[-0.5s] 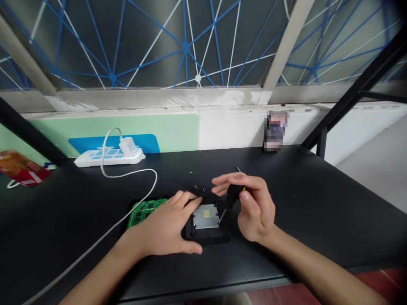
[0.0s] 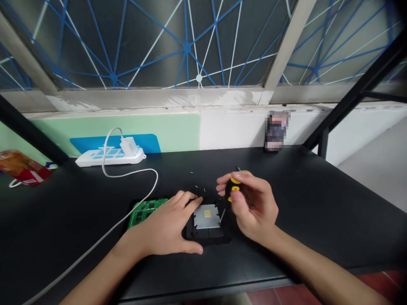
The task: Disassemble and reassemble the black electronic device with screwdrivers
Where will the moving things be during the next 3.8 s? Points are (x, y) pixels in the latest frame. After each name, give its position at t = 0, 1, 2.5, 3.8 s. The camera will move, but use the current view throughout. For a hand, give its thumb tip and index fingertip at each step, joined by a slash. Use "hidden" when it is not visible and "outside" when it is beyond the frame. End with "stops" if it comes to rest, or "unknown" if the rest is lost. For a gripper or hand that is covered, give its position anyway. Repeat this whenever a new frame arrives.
black and yellow screwdriver: (231, 193) (234, 203) (233, 197) (232, 198)
right hand: (231, 194)/(234, 177) (219, 208)/(228, 192) (225, 198)/(231, 184) (243, 193)/(235, 180)

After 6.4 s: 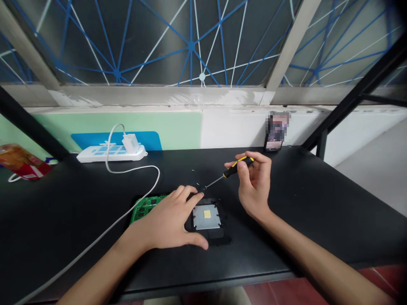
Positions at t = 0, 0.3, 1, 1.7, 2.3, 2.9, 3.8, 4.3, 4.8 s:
black and yellow screwdriver: (231, 170) (229, 172) (229, 172) (232, 175) (217, 186) (216, 186) (216, 188) (194, 200) (199, 201)
left hand: (210, 249)/(207, 195) (209, 232)/(206, 193) (208, 226)/(207, 194) (208, 237)/(204, 195) (204, 256)/(204, 207) (205, 256)/(204, 205) (205, 255)/(204, 203) (204, 253)/(214, 204) unknown
right hand: (241, 163)/(246, 155) (236, 166)/(241, 157) (238, 165)/(243, 157) (239, 163)/(245, 154) (217, 184)/(226, 169) (217, 186)/(225, 171) (216, 190)/(224, 175) (185, 209)/(189, 189) (198, 201)/(192, 189)

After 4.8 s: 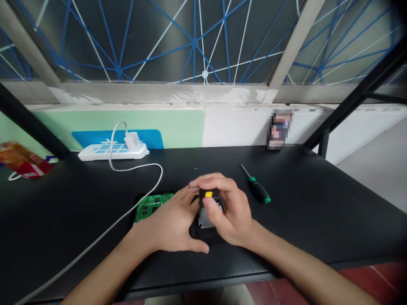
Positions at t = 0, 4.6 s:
right hand: (205, 199)/(200, 187) (211, 197)/(208, 179)

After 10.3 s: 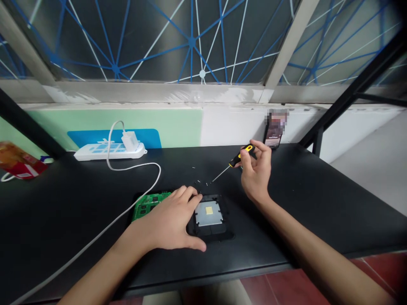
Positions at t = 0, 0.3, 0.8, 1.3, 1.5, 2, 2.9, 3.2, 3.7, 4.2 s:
black and yellow screwdriver: (235, 161) (233, 162) (230, 162) (236, 162) (238, 163) (239, 162) (248, 162) (238, 174) (235, 175) (235, 170)
left hand: (206, 251)/(206, 198) (206, 252)/(207, 199) (213, 224)/(210, 192) (211, 220)/(211, 191) (211, 220)/(211, 190) (210, 221)/(211, 190) (210, 227)/(209, 189) (207, 251)/(203, 192) (204, 252)/(202, 197) (205, 253)/(202, 199)
right hand: (242, 152)/(250, 143) (237, 155)/(245, 146) (234, 155)/(241, 146) (234, 157)/(241, 146) (235, 156)/(242, 147) (235, 156)/(241, 146) (239, 150)/(239, 140) (224, 169)/(224, 161) (223, 171)/(226, 165) (216, 183)/(215, 177)

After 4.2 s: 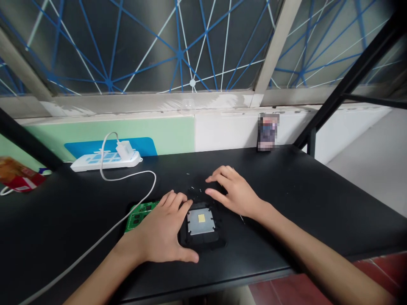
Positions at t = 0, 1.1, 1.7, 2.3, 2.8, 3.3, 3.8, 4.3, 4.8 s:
silver metal plate with yellow pad: (201, 221) (202, 220) (204, 214) (201, 201) (198, 196) (198, 198) (197, 198) (197, 199) (195, 203)
left hand: (199, 261)/(196, 205) (199, 262)/(196, 208) (204, 259)/(196, 208) (195, 211)/(195, 190) (195, 208)/(195, 183) (193, 208)/(195, 186) (193, 208)/(195, 186) (192, 209)/(195, 187) (191, 211)/(197, 193)
right hand: (208, 190)/(208, 182) (210, 238)/(204, 212) (213, 227)/(204, 204) (207, 213)/(202, 189) (207, 211)/(202, 181) (206, 214)/(201, 184) (206, 213)/(200, 183) (205, 214)/(200, 185) (201, 221)/(195, 190)

